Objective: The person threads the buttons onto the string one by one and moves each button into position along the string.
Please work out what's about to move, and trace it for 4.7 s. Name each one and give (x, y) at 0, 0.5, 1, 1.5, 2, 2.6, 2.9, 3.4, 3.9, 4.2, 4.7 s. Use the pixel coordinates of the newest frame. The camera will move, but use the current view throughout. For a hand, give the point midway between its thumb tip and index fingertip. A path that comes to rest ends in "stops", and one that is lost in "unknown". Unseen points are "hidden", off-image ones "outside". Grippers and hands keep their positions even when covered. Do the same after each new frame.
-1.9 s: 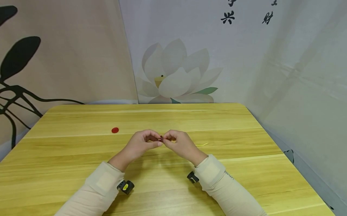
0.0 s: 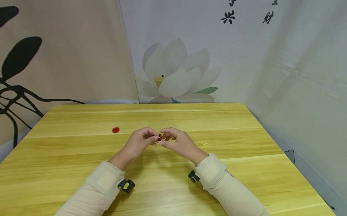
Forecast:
dark maroon button: (160, 137) (160, 138) (161, 139) (162, 139) (164, 140) (168, 142) (169, 143) (172, 145) (174, 147) stops
thin yellow string: (172, 140) (172, 140) (172, 140) (172, 141) (173, 141) (164, 141) (165, 142) (168, 143) (169, 145) stops
right hand: (156, 136) (155, 139) (157, 141) (158, 141) (159, 143) (163, 145) (165, 145) (168, 147) (170, 148) stops

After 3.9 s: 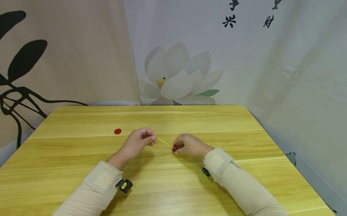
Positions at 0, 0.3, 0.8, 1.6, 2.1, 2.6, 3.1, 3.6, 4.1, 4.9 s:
thin yellow string: (170, 146) (171, 146) (172, 146) (171, 147) (170, 149) (170, 149) (173, 142) (173, 141) (174, 141) (177, 141)
left hand: (152, 137) (153, 137) (153, 137) (154, 138) (156, 138) (157, 139) (158, 140) (157, 140) (148, 134) (127, 124)
right hand: (171, 150) (171, 150) (172, 151) (170, 145) (164, 137) (160, 139) (159, 141) (160, 141) (161, 141) (164, 141)

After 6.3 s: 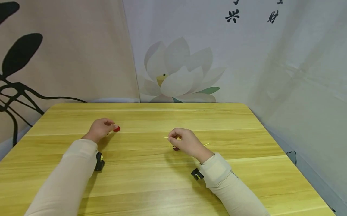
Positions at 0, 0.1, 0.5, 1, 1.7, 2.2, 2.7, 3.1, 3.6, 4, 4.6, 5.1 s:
bright red button: (117, 129) (117, 129) (117, 128) (117, 128) (117, 128) (117, 125) (122, 122) (126, 121) (137, 123) (143, 125) (151, 130) (156, 133)
left hand: (113, 125) (114, 126) (116, 127) (116, 128) (116, 130) (116, 126) (121, 123) (125, 123) (135, 124) (141, 126) (148, 132) (153, 134)

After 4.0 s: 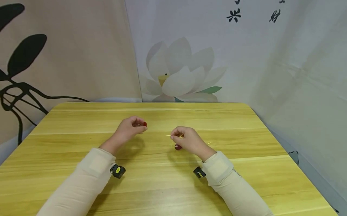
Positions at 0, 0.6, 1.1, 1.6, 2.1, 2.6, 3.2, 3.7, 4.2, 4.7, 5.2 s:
bright red button: (145, 124) (152, 130) (157, 132) (160, 134) (161, 136) (163, 135) (163, 136) (163, 137) (163, 136) (165, 138) (166, 139)
left hand: (143, 126) (150, 131) (155, 134) (157, 135) (159, 136) (161, 137) stops

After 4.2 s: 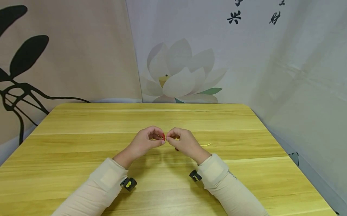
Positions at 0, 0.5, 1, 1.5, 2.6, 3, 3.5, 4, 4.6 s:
thin yellow string: (177, 140) (177, 140) (177, 140) (177, 141) (174, 141) (174, 141) (174, 141) (175, 141) (164, 138)

